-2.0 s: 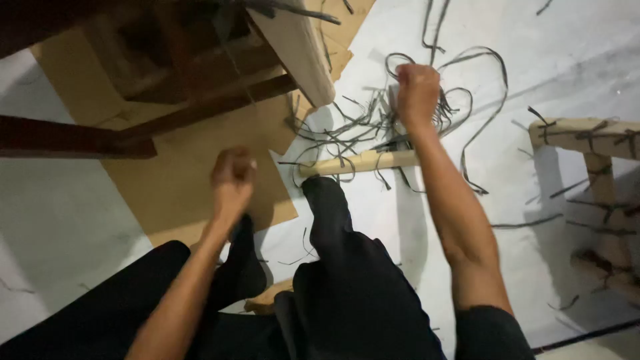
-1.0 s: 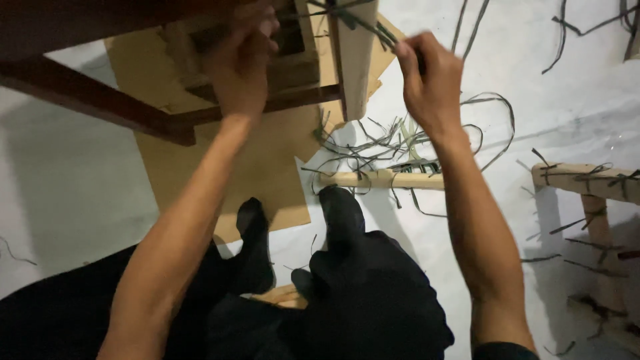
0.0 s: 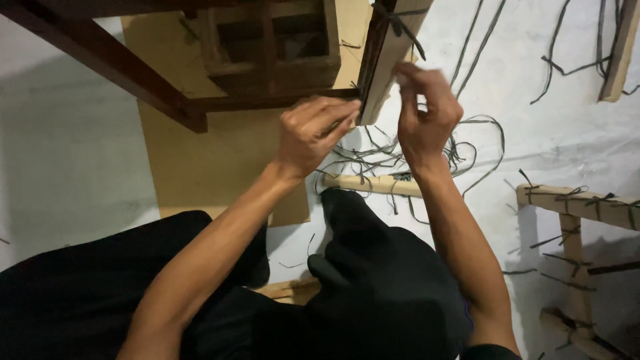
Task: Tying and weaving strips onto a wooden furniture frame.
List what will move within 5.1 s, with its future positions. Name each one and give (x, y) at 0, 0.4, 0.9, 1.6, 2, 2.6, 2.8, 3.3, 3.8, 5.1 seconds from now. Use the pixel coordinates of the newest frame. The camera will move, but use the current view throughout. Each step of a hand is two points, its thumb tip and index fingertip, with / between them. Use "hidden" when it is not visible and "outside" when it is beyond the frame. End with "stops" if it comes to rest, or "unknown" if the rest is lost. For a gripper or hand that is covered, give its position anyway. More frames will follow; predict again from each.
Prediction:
short dark gray strip: (372, 85) (380, 82) (382, 69) (378, 53) (393, 47) (396, 44) (394, 47) (395, 47) (395, 52) hidden
left hand: (354, 118)/(356, 106) (390, 114)/(393, 102) (373, 75)/(385, 55) (371, 56)/(377, 56) (340, 51)/(339, 45) (332, 26)/(344, 26) (333, 20)/(343, 20) (381, 51)/(373, 45) (383, 45)/(388, 66) (354, 55)/(344, 44)
right hand: (402, 74)/(399, 66) (385, 81)/(382, 68) (392, 71)/(390, 70) (389, 68)/(388, 63) (441, 54)/(429, 50) (393, 59)/(417, 54) (409, 58)/(419, 51) (413, 57)/(410, 62) (379, 75)/(369, 78) (442, 88)/(432, 87)

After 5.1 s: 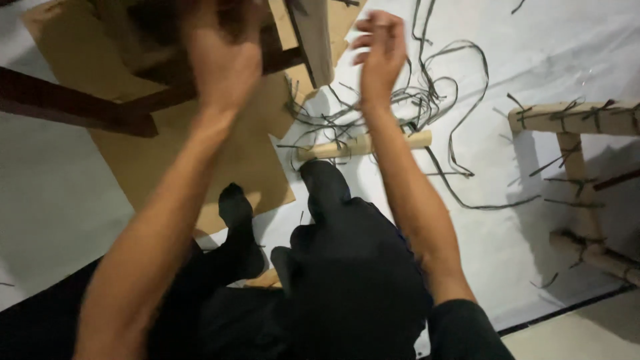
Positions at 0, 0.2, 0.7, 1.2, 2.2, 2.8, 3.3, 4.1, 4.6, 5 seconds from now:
short dark gray strip: hidden (393, 51) (389, 31) outside (271, 18) (290, 56) (282, 51) (288, 53) (294, 47) (300, 46)
left hand: (254, 3)/outside (241, 52)/(238, 41) (237, 63)/(233, 48) outside (260, 59)/(257, 59) (282, 79)/(280, 76) (291, 84)/(290, 75) (281, 55)/(282, 51) (279, 55)/(296, 33) (302, 53)/(290, 46)
right hand: (381, 18)/(372, 20) (410, 60)/(418, 59) (404, 38)/(411, 44) outside (321, 39)/(324, 38) (297, 45)/(306, 40) (298, 52)/(287, 41) (308, 58)/(289, 41) (307, 46)/(304, 42) (309, 52)/(304, 46)

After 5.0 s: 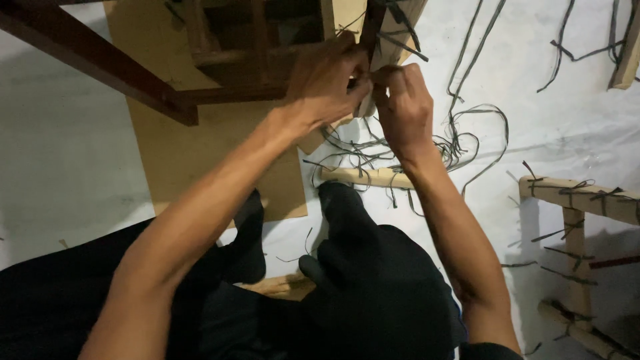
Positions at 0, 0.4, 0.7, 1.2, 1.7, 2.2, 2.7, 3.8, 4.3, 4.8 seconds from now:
short dark gray strip: (370, 76) (376, 73) (382, 60) (380, 57) (378, 59) (380, 60) (379, 66) (380, 61) (369, 76) (378, 50)
left hand: (370, 82)/(360, 73) (368, 61)/(368, 71) (353, 49)/(359, 47) (347, 48)/(352, 48) (348, 42)/(352, 43) (369, 59)/(365, 55) (373, 59)/(374, 78) (371, 66)/(372, 58) (350, 72)/(350, 67) (275, 176)/(269, 158)
right hand: (376, 83)/(375, 77) (380, 80)/(380, 76) (407, 70)/(404, 76) (381, 68)/(406, 54) (392, 64)/(394, 66) (395, 69)/(394, 81) (369, 87)/(367, 87) (384, 63)/(372, 71) (385, 91)/(375, 96) (403, 184)/(399, 180)

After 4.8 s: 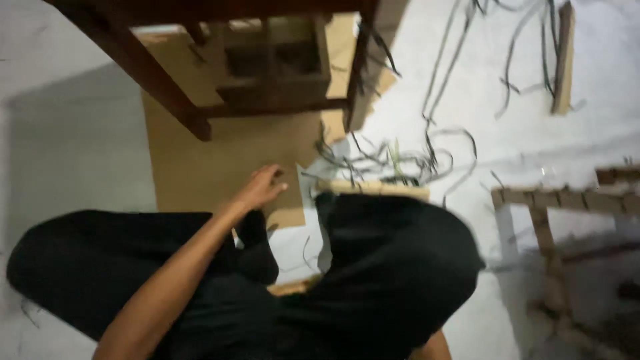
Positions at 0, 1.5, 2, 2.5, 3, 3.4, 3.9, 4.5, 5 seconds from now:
long folded dark gray strip: (445, 65) (486, 69) (589, 94) (587, 183) (553, 260) (544, 286) (505, 262) (486, 234) (402, 245)
right hand: (393, 192)/(390, 190) (454, 110)/(451, 115) (483, 170)/(473, 175) (478, 218)/(461, 221) (517, 264)/(495, 265) (495, 280)/(479, 279) (495, 279)/(473, 275) (520, 296)/(483, 290) (557, 330)/(523, 318)

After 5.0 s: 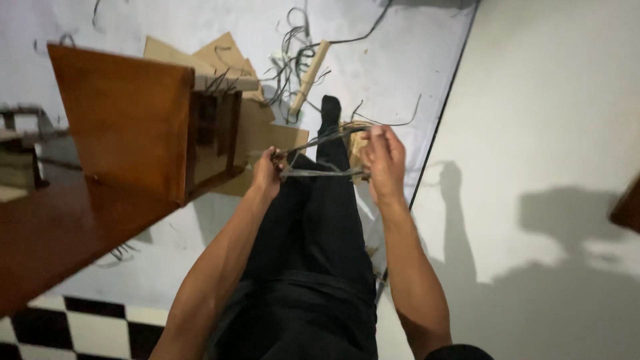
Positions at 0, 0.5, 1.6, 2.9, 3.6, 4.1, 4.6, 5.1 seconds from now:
long folded dark gray strip: (320, 155) (337, 74) (235, 17) stops
thin dark gray strip: hidden hidden hidden outside hidden hidden hidden (203, 9)
left hand: (273, 149)/(279, 154) (279, 144)/(290, 154) (264, 17)/(240, 43) (269, 27)/(249, 61) (258, 18)/(245, 54) outside unknown
right hand: (374, 129)/(364, 139) (341, 27)/(336, 44) outside outside outside (246, 9)/(241, 0) (247, 12)/(242, 1) (251, 9)/outside

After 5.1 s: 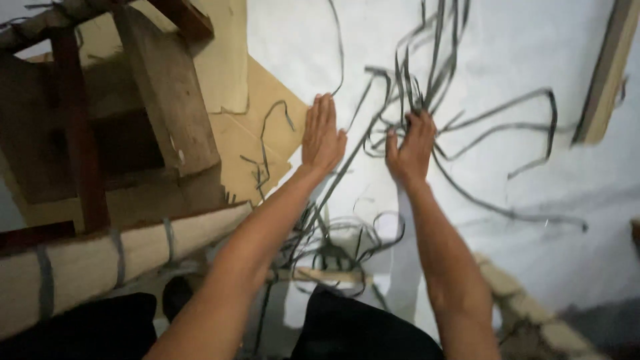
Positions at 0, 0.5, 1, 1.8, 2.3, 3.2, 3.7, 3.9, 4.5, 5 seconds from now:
bunch of tangled gray strips: (425, 110) (384, 230) (373, 288) stops
thin dark gray strip: (338, 55) (318, 178) hidden hidden hidden hidden hidden hidden hidden hidden
short dark gray strip: hidden hidden (256, 320) (284, 166) (287, 169) (258, 216) (269, 220) (271, 230) (260, 227) (265, 217)
left hand: (343, 130)/(328, 96) (311, 241)/(308, 210) (245, 350)/(264, 321) (228, 171)/(239, 151) (265, 162)/(259, 163) (238, 210)/(242, 205) (253, 234)/(256, 230) (258, 246)/(262, 240) (256, 235)/(259, 227) (266, 210)/(264, 199)
right hand: (395, 131)/(411, 116) (340, 244)/(349, 220) (260, 322)/(252, 293) (344, 170)/(340, 161) (304, 182)/(306, 174) (273, 241)/(277, 243) (289, 227)/(285, 223) (286, 225)/(281, 221) (265, 237)/(255, 228) (265, 235)/(259, 235)

